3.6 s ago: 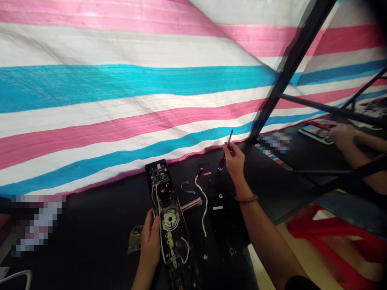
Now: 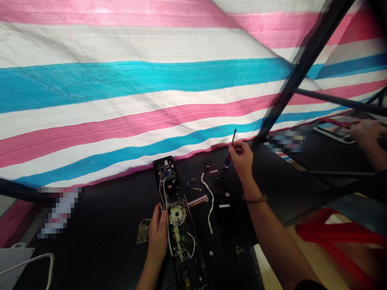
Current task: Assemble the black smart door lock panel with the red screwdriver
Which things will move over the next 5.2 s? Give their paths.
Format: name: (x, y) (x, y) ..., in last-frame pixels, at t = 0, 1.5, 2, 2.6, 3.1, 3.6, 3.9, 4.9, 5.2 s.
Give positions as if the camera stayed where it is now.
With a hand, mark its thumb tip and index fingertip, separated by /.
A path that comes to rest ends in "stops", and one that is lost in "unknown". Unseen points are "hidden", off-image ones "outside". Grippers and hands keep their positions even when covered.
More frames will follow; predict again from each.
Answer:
right hand: (231, 147)/(233, 146) (228, 147)/(229, 143) (229, 147)/(227, 143) (229, 147)/(228, 143) (229, 147)/(225, 151) (225, 149)/(226, 151) (227, 149)/(227, 148) (235, 146)/(232, 140) (233, 146)/(230, 143)

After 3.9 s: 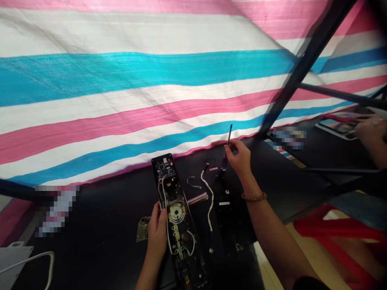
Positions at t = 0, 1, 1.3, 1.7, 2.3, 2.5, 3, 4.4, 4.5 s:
red-handled screwdriver: (227, 147) (233, 147) stops
right hand: (227, 146)/(227, 145) (236, 143)/(233, 137) (233, 143)/(230, 140) (233, 143)/(231, 143) (230, 143)/(233, 146) (233, 143)/(232, 143) (233, 142)/(231, 138) (233, 143)/(233, 142) (232, 142)/(233, 143)

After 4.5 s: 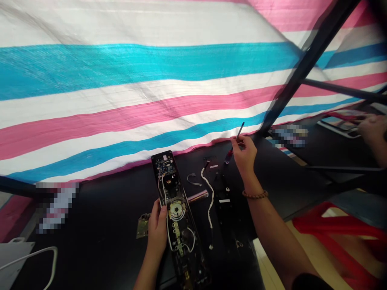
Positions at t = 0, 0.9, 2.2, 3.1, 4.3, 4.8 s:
red-handled screwdriver: (235, 143) (235, 142) (234, 143) (231, 147) (235, 152) (240, 149)
right hand: (233, 140)/(234, 141) (237, 140)/(237, 136) (234, 141)/(235, 141) (225, 144)/(227, 148) (239, 139)/(230, 143) (250, 139)/(243, 140)

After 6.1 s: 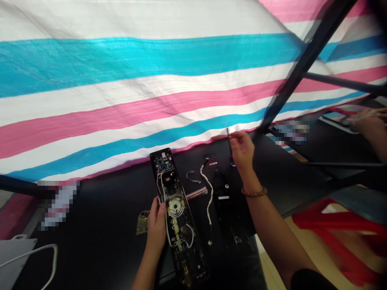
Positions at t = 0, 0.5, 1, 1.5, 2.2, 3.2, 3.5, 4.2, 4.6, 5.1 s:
red-handled screwdriver: (230, 147) (241, 145) (239, 153) (237, 158) stops
left hand: (163, 202)/(164, 195) (163, 202)/(165, 196) (164, 205)/(168, 198) (158, 208)/(169, 201) (155, 208)/(168, 203) (156, 206)/(168, 201) (157, 206)/(168, 200) (161, 208)/(169, 199) stops
right hand: (228, 141)/(228, 140) (243, 136)/(235, 143) unknown

